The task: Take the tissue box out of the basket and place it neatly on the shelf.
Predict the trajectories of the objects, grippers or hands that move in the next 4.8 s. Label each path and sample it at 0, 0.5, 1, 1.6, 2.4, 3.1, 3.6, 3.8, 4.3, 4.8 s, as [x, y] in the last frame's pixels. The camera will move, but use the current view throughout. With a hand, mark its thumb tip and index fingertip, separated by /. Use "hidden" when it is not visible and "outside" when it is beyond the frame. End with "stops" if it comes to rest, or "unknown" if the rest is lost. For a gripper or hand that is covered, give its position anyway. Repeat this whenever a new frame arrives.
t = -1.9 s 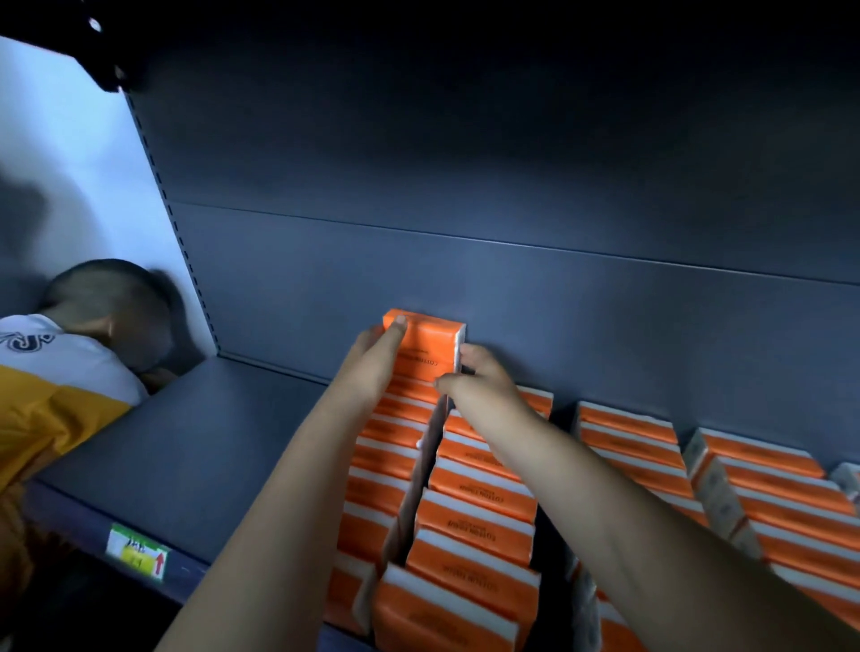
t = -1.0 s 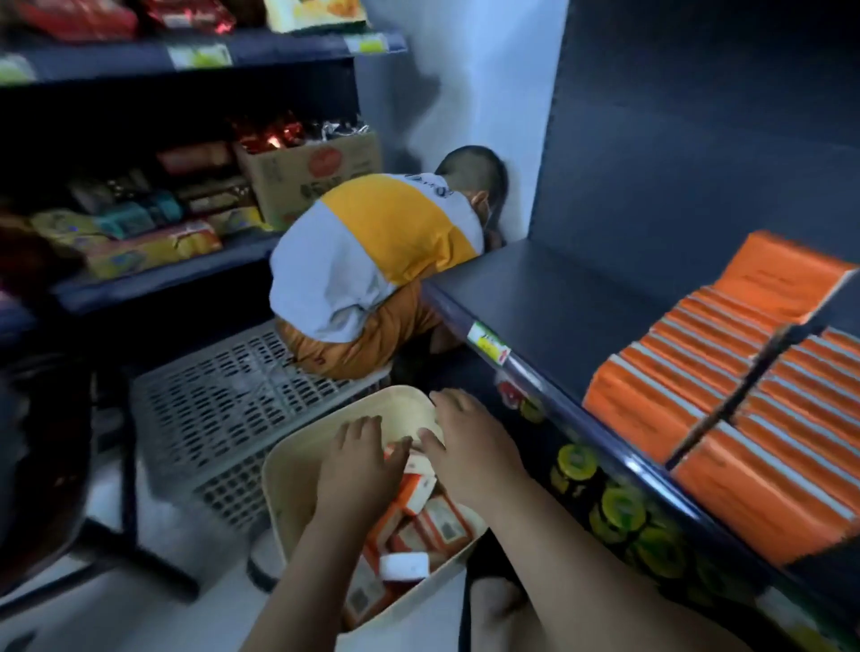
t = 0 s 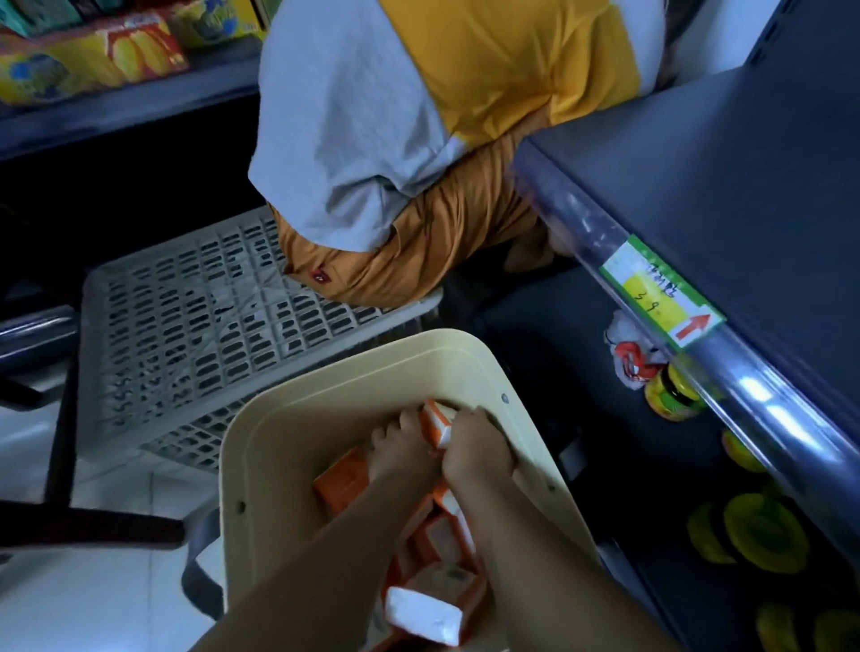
orange tissue pack: [400, 446] [403, 438] [372, 464] [373, 425] hidden hidden hidden hidden hidden hidden
orange tissue pack: [439, 422] [434, 430] [426, 437] [496, 414] hidden hidden hidden hidden hidden hidden
left hand: [440, 448]/[414, 425] [432, 453]/[414, 412] [371, 470]/[351, 441] [365, 388]/[374, 352] unknown
right hand: [449, 440]/[455, 428] [449, 451]/[453, 422] [440, 464]/[469, 416] [549, 480]/[542, 406] unknown

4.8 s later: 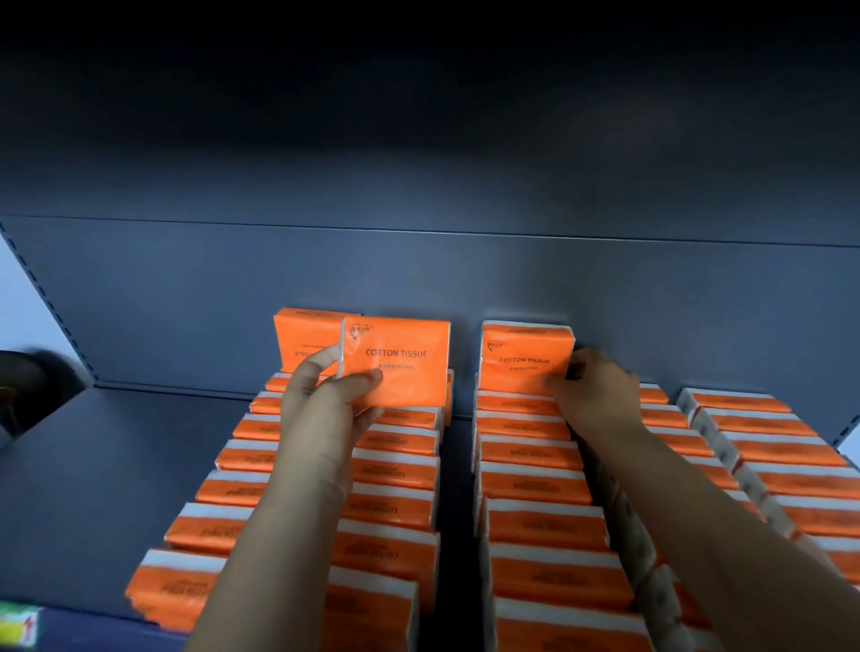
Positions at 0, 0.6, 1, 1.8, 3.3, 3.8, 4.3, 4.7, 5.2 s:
orange tissue pack: [395, 362] [414, 359] [423, 349] [416, 349] hidden hidden hidden hidden [418, 348]
left hand: [375, 373]/[357, 344] [372, 381]/[391, 331] [383, 356]/[387, 341] [406, 355]/[385, 339] outside unknown
right hand: [552, 379]/[558, 385] [459, 383]/[447, 358] [452, 381]/[446, 369] [432, 386]/[424, 381] outside unknown

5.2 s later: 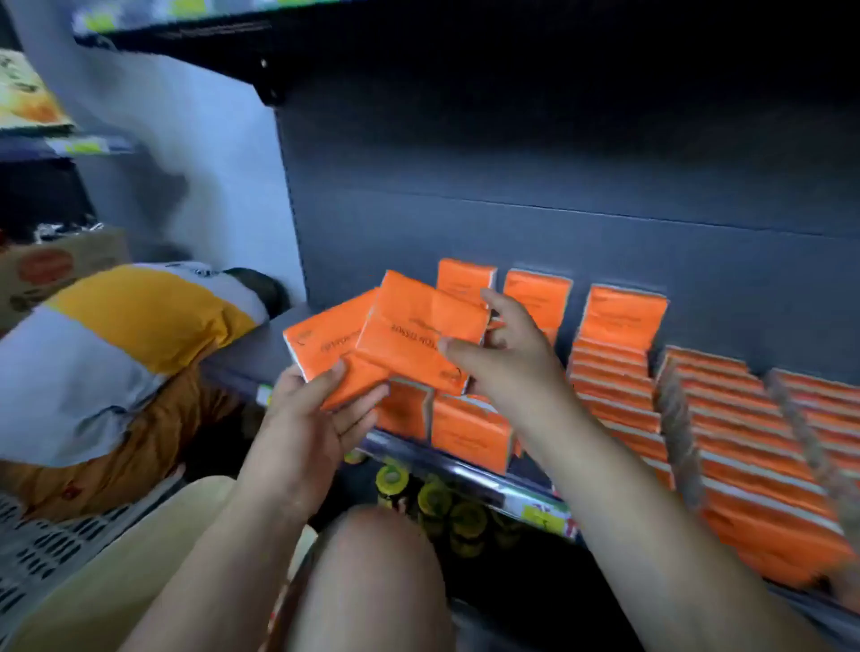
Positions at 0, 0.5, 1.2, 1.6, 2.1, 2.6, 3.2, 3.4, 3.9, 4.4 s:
orange tissue pack: [329, 347] [553, 332] [661, 318] [734, 319] [731, 339] [737, 341] [748, 340] [762, 341] [733, 337] [733, 337]
orange tissue pack: [421, 332] [633, 355] [749, 370] [839, 335] [836, 355] [849, 360] [845, 359] [849, 359] [859, 362] [859, 362]
left hand: [346, 362]/[339, 357] [575, 352]/[564, 339] [667, 329]/[645, 313] [732, 319]/[729, 298] [709, 331]/[732, 311] [711, 325]/[735, 307] [731, 338]/[739, 302] [748, 345]/[763, 296] [593, 357]/[545, 308] [201, 528]/[133, 477]
right hand: [432, 344]/[469, 294] [630, 379]/[672, 301] [757, 360]/[762, 324] outside outside outside outside [859, 375]/outside [625, 324]/[641, 290] [203, 520]/[227, 455]

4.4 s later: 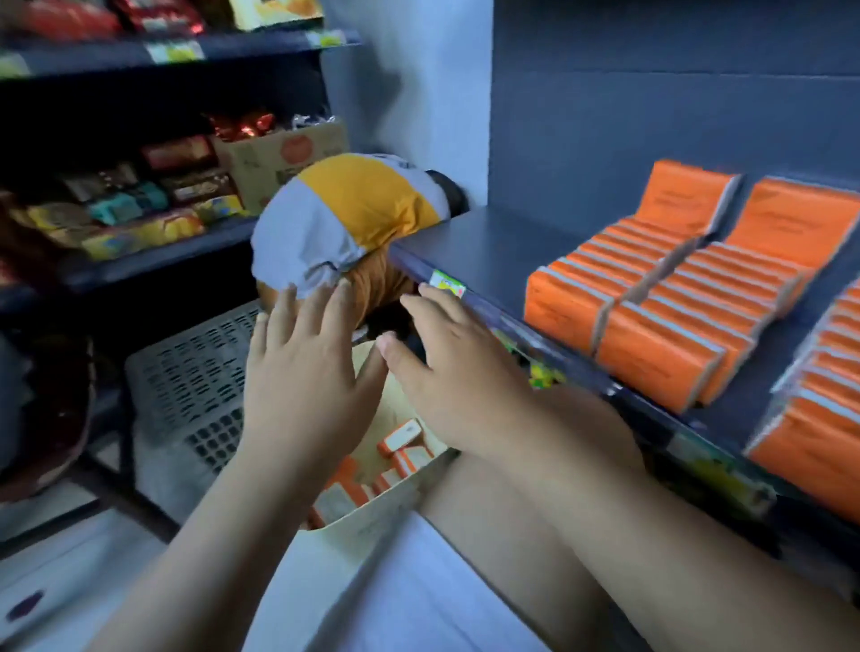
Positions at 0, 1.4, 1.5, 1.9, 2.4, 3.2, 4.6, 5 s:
orange tissue pack: hidden hidden [310, 488] [339, 461] [327, 370] [704, 258] outside outside
orange tissue pack: [400, 437] [392, 424] [392, 428] [362, 423] [359, 329] [836, 213] outside outside
right hand: [385, 335]/[407, 295] [389, 446]/[383, 429] [393, 452]/[382, 434] [371, 418]/[366, 416] [365, 338]/[375, 336] [843, 264]/outside outside outside

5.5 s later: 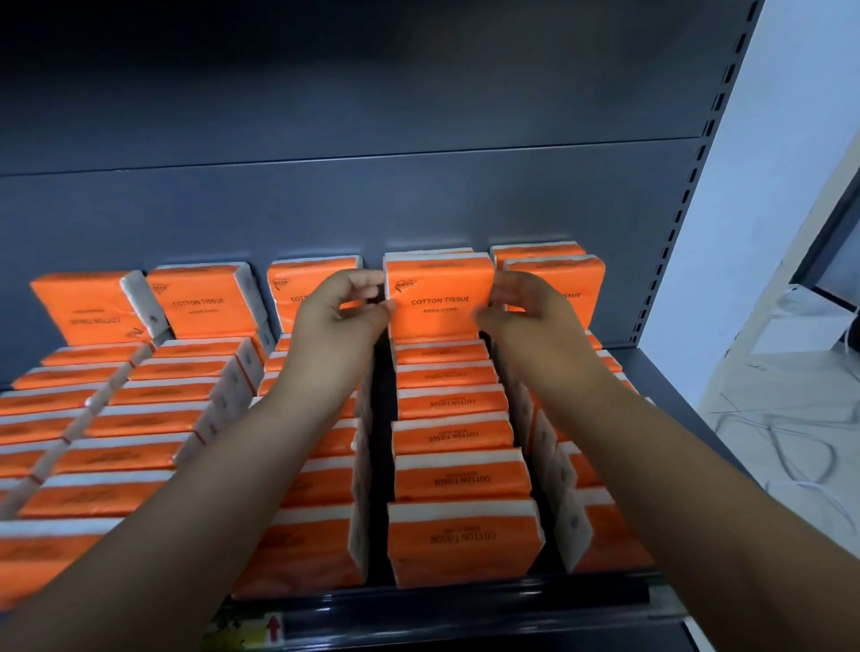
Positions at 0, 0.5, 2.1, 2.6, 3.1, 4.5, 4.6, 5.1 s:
orange tissue pack: [438, 296] [436, 300] hidden hidden hidden [460, 296] stops
orange tissue pack: outside outside outside outside outside outside outside [195, 402]
orange tissue pack: outside outside outside outside outside outside outside [350, 308]
left hand: [388, 303]/[389, 278] [399, 315]/[397, 288] outside outside outside outside outside [160, 372]/[163, 343]
right hand: [483, 309]/[476, 281] [472, 313]/[469, 312] outside outside outside outside outside/[40, 389] [369, 314]/[378, 318]

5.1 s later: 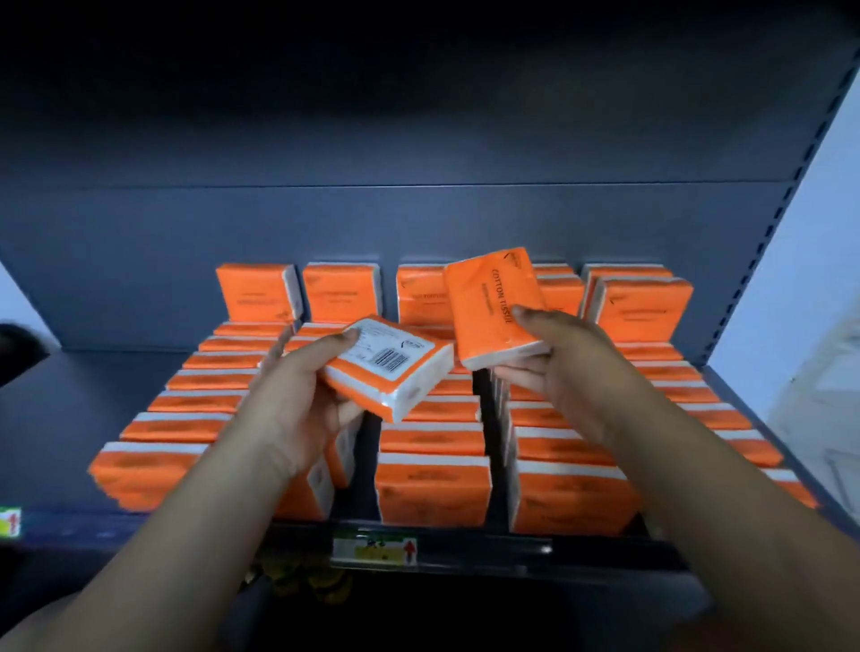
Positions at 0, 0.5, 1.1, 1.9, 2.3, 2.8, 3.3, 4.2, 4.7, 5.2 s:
orange tissue pack: [386, 366] [347, 331] [305, 322] [305, 311] [304, 295] [319, 300] [319, 300] [262, 331] hidden hidden
orange tissue pack: [496, 307] [453, 286] [421, 307] [434, 303] [434, 303] [434, 303] [434, 303] [434, 303] hidden hidden
left hand: [361, 342]/[340, 323] [324, 333]/[329, 302] [277, 336]/[299, 319] [300, 321]/[275, 290] [299, 297]/[276, 271] [311, 295]/[298, 279] [312, 300]/[295, 282] [25, 504]/outside outside outside
right hand: [511, 312]/[508, 317] [466, 292]/[473, 286] [445, 306]/[444, 281] [361, 326]/[338, 299] [344, 325]/[330, 307] [351, 329]/[341, 321] [347, 330]/[342, 320] [13, 477]/[76, 399] outside outside

